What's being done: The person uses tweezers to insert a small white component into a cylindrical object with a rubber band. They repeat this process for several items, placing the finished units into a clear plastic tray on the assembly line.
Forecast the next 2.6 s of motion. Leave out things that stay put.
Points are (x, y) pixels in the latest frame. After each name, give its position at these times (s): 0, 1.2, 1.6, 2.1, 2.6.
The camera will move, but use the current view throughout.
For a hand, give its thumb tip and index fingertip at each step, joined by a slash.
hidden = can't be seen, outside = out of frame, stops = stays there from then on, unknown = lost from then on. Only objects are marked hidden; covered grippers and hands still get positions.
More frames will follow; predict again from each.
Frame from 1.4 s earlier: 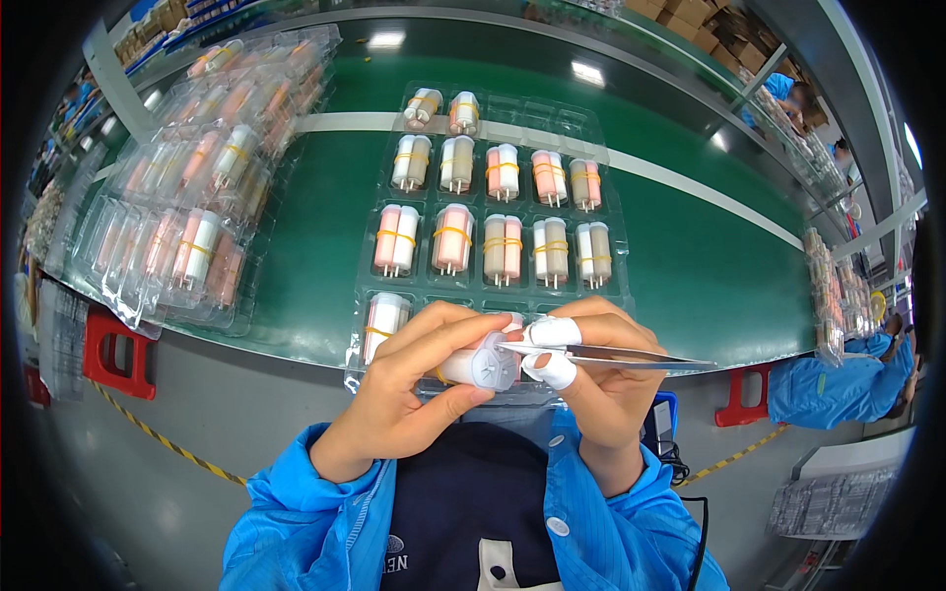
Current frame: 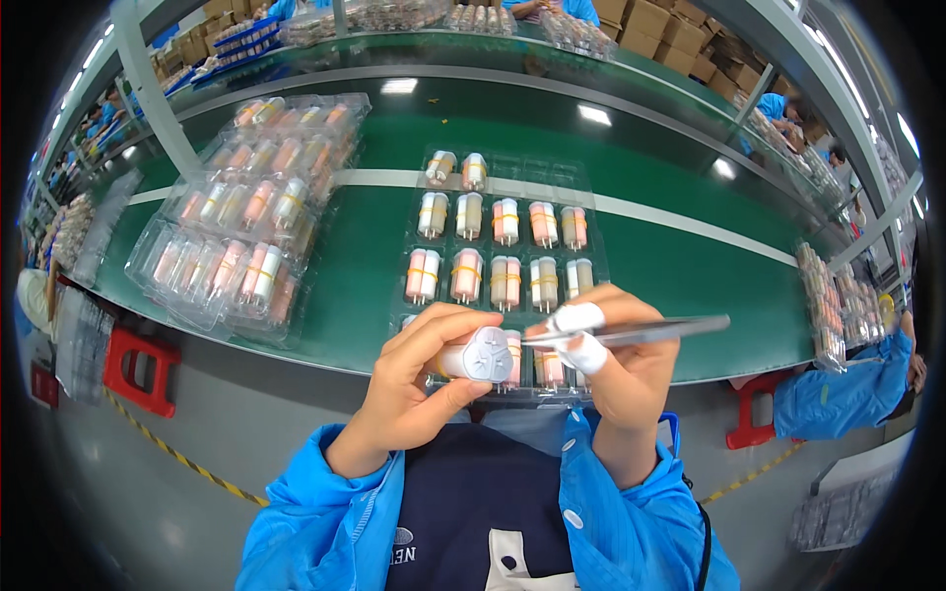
rubber-banded cylinder bundle with white cap: (475, 356) (516, 309) stops
metal tweezers: (624, 334) (626, 298) (621, 296) stops
left hand: (488, 386)/(494, 322) (517, 328)/(537, 268) (513, 331)/(530, 269) stops
right hand: (558, 353)/(561, 321) (569, 304)/(576, 277) (566, 301)/(575, 276) stops

